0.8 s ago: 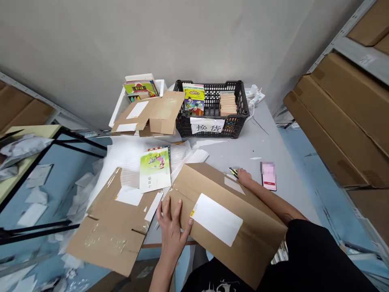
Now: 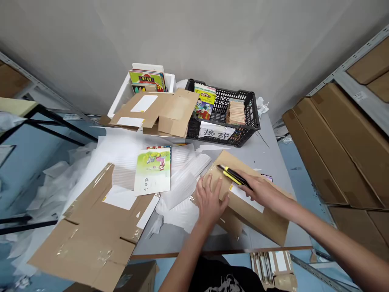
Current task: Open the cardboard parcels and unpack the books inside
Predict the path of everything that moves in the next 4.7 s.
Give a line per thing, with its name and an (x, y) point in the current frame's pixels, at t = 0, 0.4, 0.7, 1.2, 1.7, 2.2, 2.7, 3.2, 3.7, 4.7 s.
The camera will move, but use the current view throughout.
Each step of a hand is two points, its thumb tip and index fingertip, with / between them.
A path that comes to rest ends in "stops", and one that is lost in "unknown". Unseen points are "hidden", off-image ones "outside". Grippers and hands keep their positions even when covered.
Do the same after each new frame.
taped cardboard box with white label: (246, 199) (238, 194) (237, 190) (239, 191) (242, 192) (245, 193) (243, 190) (255, 189) (245, 207) (237, 205)
yellow and black utility knife: (234, 176) (225, 170) (224, 169) (227, 172) (246, 184) (289, 211) (313, 228) (298, 236) (288, 217) (301, 219)
left hand: (226, 193)/(221, 178) (226, 193)/(221, 178) (225, 192)/(221, 177) (224, 193)/(221, 177) (223, 191)/(220, 177) (225, 189)/(219, 175) (227, 188)/(220, 173) (229, 176)/(215, 160) (227, 223)/(214, 200) (243, 226)/(245, 190)
right hand: (241, 185)/(232, 171) (240, 179)/(225, 166) (241, 181)/(224, 166) (248, 184)/(228, 168) (271, 196)/(246, 181) (329, 236)/(288, 209) (357, 259)/(318, 226) (304, 236)/(297, 220) (293, 228)/(287, 210) (309, 236)/(303, 214)

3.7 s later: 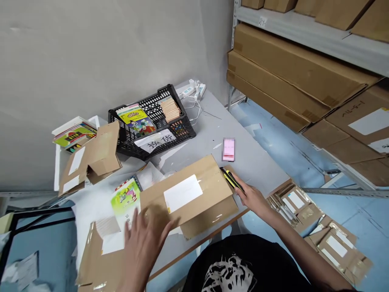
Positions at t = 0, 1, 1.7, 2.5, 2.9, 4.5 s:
yellow and black utility knife: (232, 181) (233, 178) (234, 177) (236, 184) (239, 189) (195, 164)
left hand: (175, 220)/(162, 207) (201, 211)/(194, 179) (203, 213)/(195, 180) (204, 212)/(197, 180) (205, 212)/(197, 180) (195, 220)/(180, 206)
right hand: (237, 188)/(231, 174) (241, 190)/(235, 173) (244, 189)/(235, 173) (250, 199)/(238, 180) (262, 207)/(242, 185) (192, 162)/(192, 158)

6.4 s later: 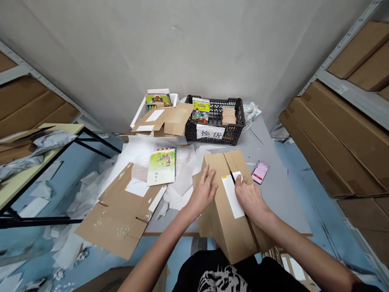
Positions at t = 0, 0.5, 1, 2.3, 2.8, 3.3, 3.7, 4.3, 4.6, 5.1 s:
taped cardboard box with white label: (234, 203) (234, 204) (214, 203) (213, 194) stops
yellow and black utility knife: hidden hidden (249, 175) (261, 167) (258, 173) (259, 176) (265, 181) (268, 188) (271, 192) (234, 167)
left hand: (214, 183)/(214, 168) (224, 192)/(217, 177) (215, 191)/(215, 178) (217, 192)/(213, 174) stops
right hand: (242, 187)/(238, 177) (249, 215)/(249, 207) (218, 243)/(214, 228) (267, 176)/(263, 166) (267, 181)/(259, 172) (274, 187)/(263, 174) (294, 199)/(265, 178) (301, 208)/(269, 186) (298, 211)/(277, 191) (238, 170)/(237, 171)

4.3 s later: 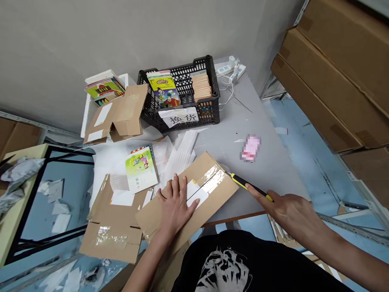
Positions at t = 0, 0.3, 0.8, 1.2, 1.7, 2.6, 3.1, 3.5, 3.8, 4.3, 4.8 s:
taped cardboard box with white label: (187, 203) (186, 202) (186, 202) (188, 203) (187, 211) (178, 216) (171, 212) (175, 206) (179, 199) (179, 200) (179, 203)
yellow and black utility knife: (249, 187) (253, 191) (219, 153) (225, 159) stops
left hand: (196, 197)/(185, 177) (195, 197)/(185, 178) (196, 197)/(185, 178) (191, 198)/(186, 179) (185, 207)/(182, 182) (160, 197)/(165, 199) (134, 208)/(143, 207) (129, 193)/(136, 177) (144, 199)/(162, 186) (173, 226)/(163, 213) (172, 246)/(162, 241)
right hand: (293, 207)/(249, 187) (289, 211)/(260, 193) (223, 157)/(223, 158) (232, 159)/(233, 154) (213, 194)/(238, 177) (201, 192)/(236, 173) (210, 190)/(221, 164) (210, 186)/(213, 175) (213, 176)/(213, 152) (206, 159)/(203, 150) (219, 155)/(219, 155)

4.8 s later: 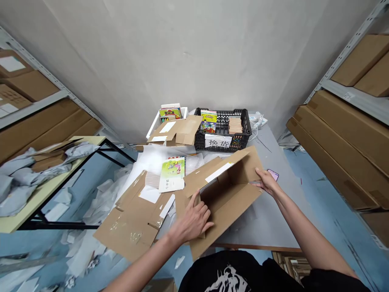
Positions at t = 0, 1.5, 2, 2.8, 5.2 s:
taped cardboard box with white label: (220, 195) (232, 193) (216, 199) (198, 194) (198, 200)
large flattened carton with shiny tape: (135, 217) (135, 217) (135, 217) (135, 217) (114, 221)
left hand: (215, 223)/(205, 219) (194, 256)/(210, 241) (192, 252)/(201, 243) (170, 210)/(175, 213) (97, 245)/(97, 244)
right hand: (253, 168)/(252, 169) (267, 199)/(261, 195) (263, 222)/(263, 221) (234, 200)/(236, 193) (196, 209)/(196, 201)

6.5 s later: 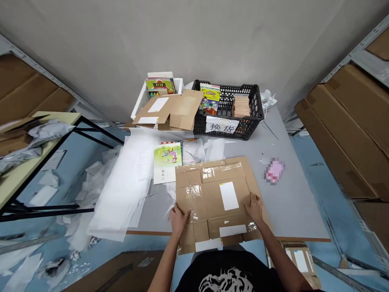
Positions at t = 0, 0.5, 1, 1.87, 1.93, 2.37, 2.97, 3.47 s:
taped cardboard box with white label: (220, 242) (220, 242) (220, 242) (220, 242) (220, 242) (208, 234) (203, 237) (230, 264)
large flattened carton with shiny tape: (217, 199) (201, 202) (201, 202) (201, 202) (201, 202) (207, 200) (212, 205) (305, 258)
small flattened carton with white labels: (168, 110) (167, 111) (165, 107) (213, 189) (216, 195) (216, 199) (218, 195) (244, 209)
left hand: (187, 209)/(176, 203) (165, 141)/(162, 127) (170, 123)/(178, 115) (214, 225)/(221, 215) (211, 222)/(215, 212) (183, 195)/(180, 198) (178, 192)/(170, 190) (206, 192)/(197, 182)

